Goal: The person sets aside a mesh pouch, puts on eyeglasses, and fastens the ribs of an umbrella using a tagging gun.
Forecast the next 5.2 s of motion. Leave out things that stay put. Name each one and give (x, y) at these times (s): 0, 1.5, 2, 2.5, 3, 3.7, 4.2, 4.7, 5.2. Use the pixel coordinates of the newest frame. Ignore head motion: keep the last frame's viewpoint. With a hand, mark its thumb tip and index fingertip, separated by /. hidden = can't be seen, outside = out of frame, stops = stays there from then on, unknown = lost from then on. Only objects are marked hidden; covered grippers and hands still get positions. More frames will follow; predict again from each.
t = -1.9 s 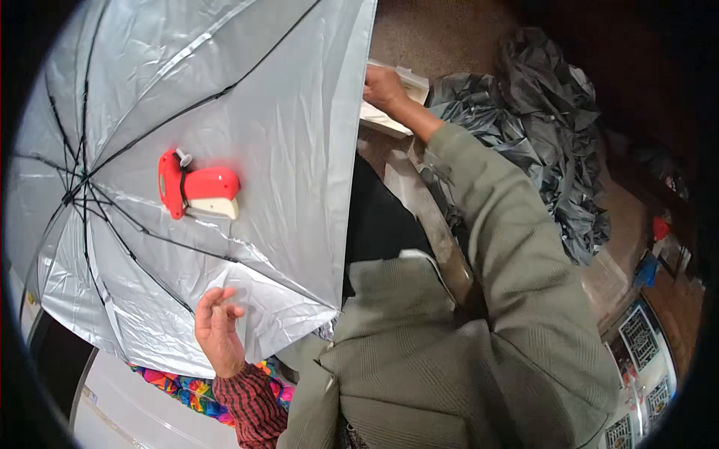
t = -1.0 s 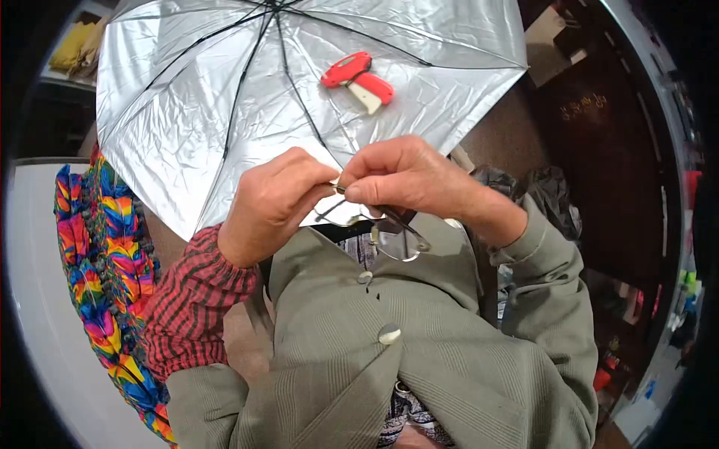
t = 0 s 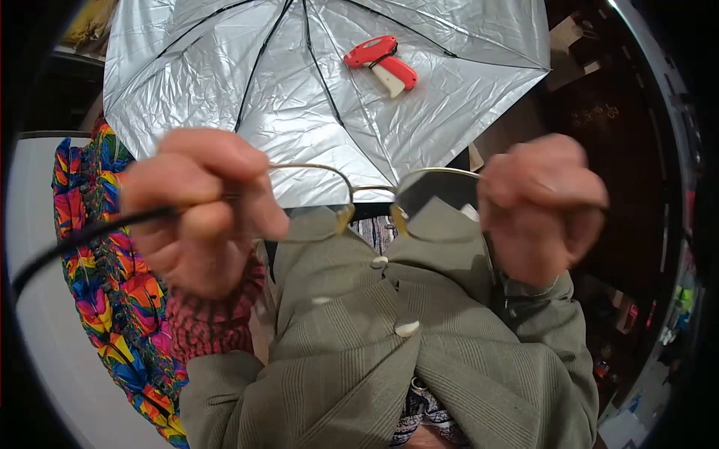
silver umbrella: (315, 84) (315, 84) (315, 84) (316, 101) (319, 102) (355, 127) (342, 127) (350, 143) (350, 151)
red tagging gun: (382, 64) (382, 64) (382, 64) (375, 60) (406, 63) (436, 117) (447, 91) (448, 114) (379, 167)
left hand: (204, 221)/(207, 193) (300, 306)/(287, 275) (340, 209)/(335, 182) (318, 194)/(326, 184) (310, 201)/(314, 200) (332, 145)/(319, 138) (356, 126)/(354, 132) (358, 145)/(360, 148) (338, 160)/(340, 163)
right hand: (512, 202)/(503, 189) (563, 218)/(571, 216) (526, 135)/(528, 118) (384, 69)/(398, 57) (399, 83)/(401, 80) (440, 128)/(427, 127) (441, 93)/(428, 93) (449, 114)/(438, 94) (369, 169)/(360, 170)

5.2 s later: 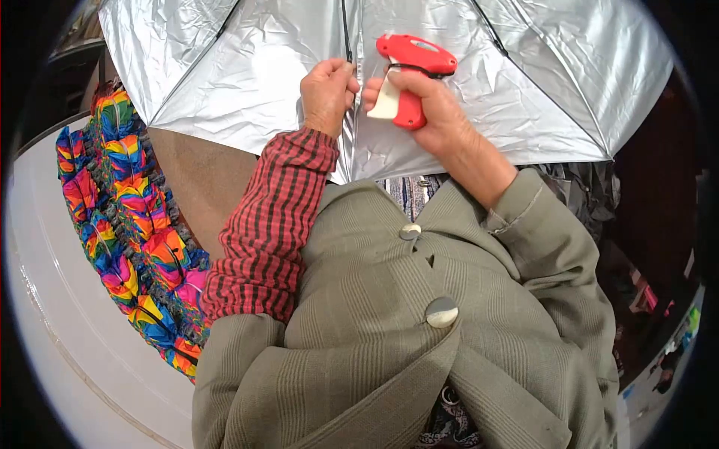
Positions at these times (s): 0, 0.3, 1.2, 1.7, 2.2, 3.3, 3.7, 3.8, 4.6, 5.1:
silver umbrella: (371, 67) (364, 68) (367, 66) (367, 66) (366, 64) (372, 20) (372, 10) (376, 10) (375, 22) (376, 24)
red tagging gun: (409, 74) (395, 85) (388, 85) (390, 81) (387, 80) (398, 69) outside outside outside outside
left hand: (350, 65)/(354, 70) (344, 65)/(349, 70) (341, 65)/(346, 67) (343, 64)/(347, 67) (341, 63)/(345, 66) (354, 65)/(354, 68) outside outside outside outside
right hand: (395, 70)/(383, 74) (377, 86)/(369, 89) (371, 95)/(366, 95) (371, 88)/(366, 88) (369, 89)/(365, 90) (383, 63)/(378, 75) outside outside outside outside

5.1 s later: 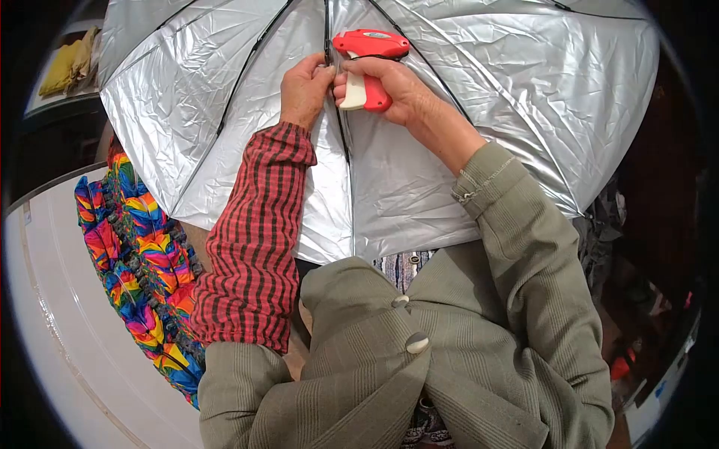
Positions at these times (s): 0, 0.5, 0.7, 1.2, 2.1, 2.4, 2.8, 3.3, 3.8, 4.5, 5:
silver umbrella: (365, 118) (365, 111) (360, 95) (358, 87) (343, 120) (344, 122) (340, 134) (341, 147) (339, 142) stops
red tagging gun: (367, 64) (370, 50) (366, 43) (481, 195) hidden hidden (396, 142) (373, 154) (374, 152) (372, 148) (376, 146)
left hand: (331, 67)/(333, 57) (335, 64)/(339, 56) (333, 60)/(337, 52) (237, 111)/(223, 105) (325, 107)/(311, 106) (342, 137)/(340, 134) (328, 138)/(336, 141) (325, 139)/(334, 138) stops
right hand: (350, 64)/(343, 67) (348, 54)/(350, 64) (349, 45)/(350, 58) (479, 191)/(457, 192) unknown

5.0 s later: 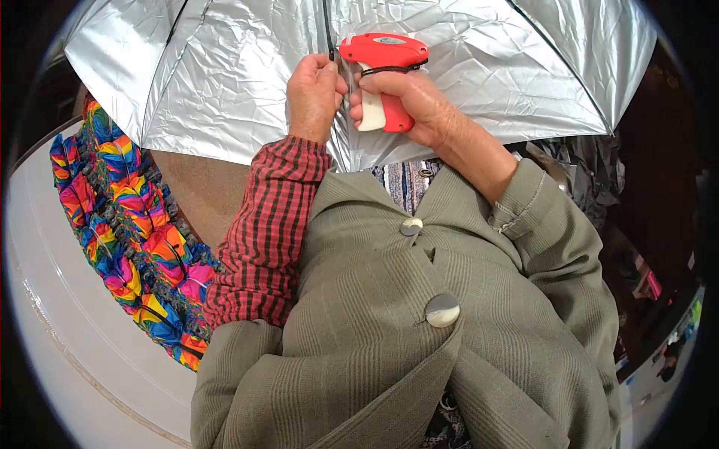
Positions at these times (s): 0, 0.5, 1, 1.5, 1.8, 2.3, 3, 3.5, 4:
silver umbrella: (348, 67) (350, 68) (353, 21) (356, 14) (359, 17) (359, 23) (361, 23) (361, 26) outside
red tagging gun: (383, 74) (382, 70) (398, 71) outside outside outside outside outside outside
left hand: (333, 64)/(338, 63) (339, 69)/(341, 70) (332, 69)/(338, 64) (320, 23)/(324, 18) outside outside outside outside outside
right hand: (365, 81)/(357, 81) (359, 75)/(358, 82) (377, 62)/(372, 74) outside outside outside outside outside outside

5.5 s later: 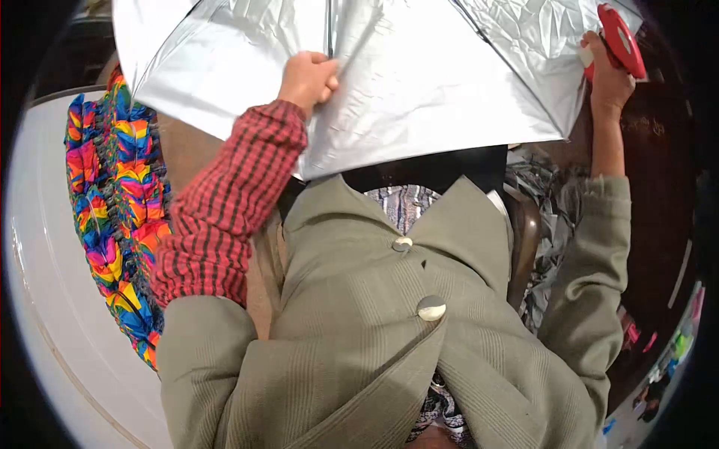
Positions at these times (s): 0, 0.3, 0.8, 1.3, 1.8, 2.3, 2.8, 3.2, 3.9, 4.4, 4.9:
silver umbrella: (359, 67) (370, 92) (368, 99) (363, 104) (360, 105) (364, 103) (381, 63) (375, 61) (376, 73) stops
red tagging gun: (612, 47) (605, 56) (413, 103) (385, 106) (383, 109) (385, 109) (391, 105) (423, 37) (391, 24) (391, 27) (395, 23)
left hand: (331, 62)/(332, 69) (363, 92)/(364, 93) (356, 89)/(356, 89) (353, 89)/(352, 88) (351, 91)/(351, 91) (356, 94)/(356, 96) (358, 97)/(357, 99) (348, 40)/(343, 36) (362, 22)/(363, 20) stops
right hand: (593, 34)/(592, 33) (584, 55)/(592, 61) (405, 100)/(397, 93) (370, 103)/(365, 106) (368, 111)/(361, 111) (368, 108)/(361, 113) (371, 105)/(366, 113) (407, 29)/(400, 37) (370, 18)/(367, 22) (374, 18)/(372, 20) (384, 13)/(375, 20)

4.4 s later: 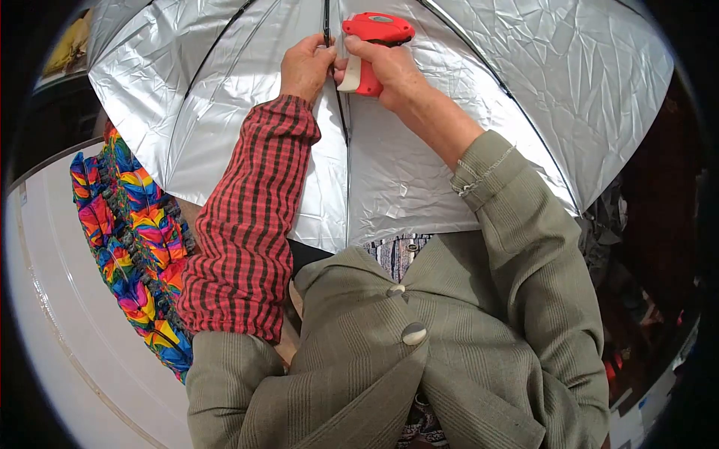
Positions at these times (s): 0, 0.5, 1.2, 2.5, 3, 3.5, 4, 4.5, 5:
silver umbrella: (365, 112) (365, 108) (366, 107) (346, 99) (366, 102) (360, 113) (371, 147) (379, 155) (372, 160)
red tagging gun: (372, 48) (375, 43) (378, 40) (465, 246) (520, 144) (648, 83) (619, 171) (399, 171) (396, 175)
left hand: (334, 49)/(335, 42) (338, 47)/(338, 39) (339, 47)/(340, 42) (263, 98)/(247, 86) (239, 147)/(215, 139) (335, 131)/(326, 133) (362, 146)/(363, 146) (349, 150)/(351, 151) (347, 150)/(347, 152)
right hand: (347, 42)/(347, 43) (357, 35)/(349, 45) (361, 32)/(355, 44) (466, 238)/(448, 235) (511, 139)/(494, 126) (638, 69)/(630, 55) (589, 149)/(577, 129) (381, 173)/(374, 170) (377, 180)/(373, 177)

